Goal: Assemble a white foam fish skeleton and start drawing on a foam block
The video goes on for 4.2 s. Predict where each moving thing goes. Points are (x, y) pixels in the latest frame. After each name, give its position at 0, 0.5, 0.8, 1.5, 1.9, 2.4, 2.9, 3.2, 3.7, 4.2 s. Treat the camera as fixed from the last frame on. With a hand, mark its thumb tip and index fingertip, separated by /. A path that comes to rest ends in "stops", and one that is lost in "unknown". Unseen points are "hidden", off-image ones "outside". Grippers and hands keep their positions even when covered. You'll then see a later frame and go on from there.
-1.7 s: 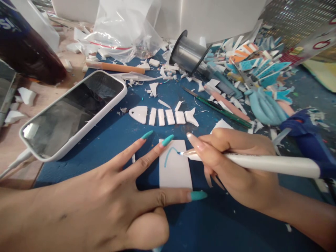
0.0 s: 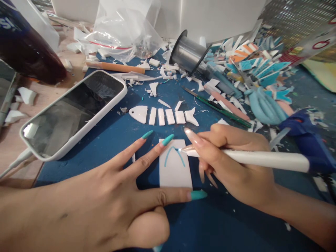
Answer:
white marker pen with blue tip: (248, 157) (259, 159) (262, 160) (238, 168) (236, 169) (243, 170) (253, 167) (261, 166) (247, 159) (239, 169)
left hand: (139, 220)/(161, 216) (137, 225)/(141, 215) (137, 224)/(146, 215) (134, 236)/(151, 219) (136, 241)/(149, 218) (138, 233)/(149, 217) (140, 220)/(146, 212) (138, 226)/(151, 217) (141, 225)/(152, 217) (140, 224)/(152, 215)
right hand: (191, 136)/(213, 169) (196, 138)/(217, 174) (196, 142)/(226, 177) (179, 158)/(218, 180) (180, 160)/(217, 179) (187, 156)/(228, 178) (194, 153)/(224, 183) (197, 147)/(222, 187) (193, 143)/(220, 166) (184, 158)/(213, 175)

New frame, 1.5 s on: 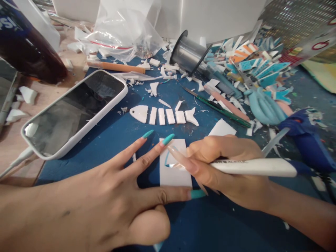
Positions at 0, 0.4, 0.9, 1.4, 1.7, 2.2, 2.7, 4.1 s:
white marker pen with blue tip: (237, 167) (235, 168) (243, 169) (252, 166) (260, 165) (247, 158) (238, 168) (244, 160)
left hand: (135, 234)/(151, 217) (136, 239)/(149, 217) (139, 231)/(149, 216) (141, 219)/(146, 211) (138, 225)/(151, 216) (142, 224)/(153, 216) (140, 222)/(152, 214) (142, 229)/(155, 216)
right hand: (179, 157)/(218, 178) (181, 159)/(217, 178) (187, 155)/(227, 177) (194, 152)/(223, 182) (197, 146)/(222, 185) (193, 142)/(220, 165) (184, 157)/(213, 174) (186, 150)/(225, 171)

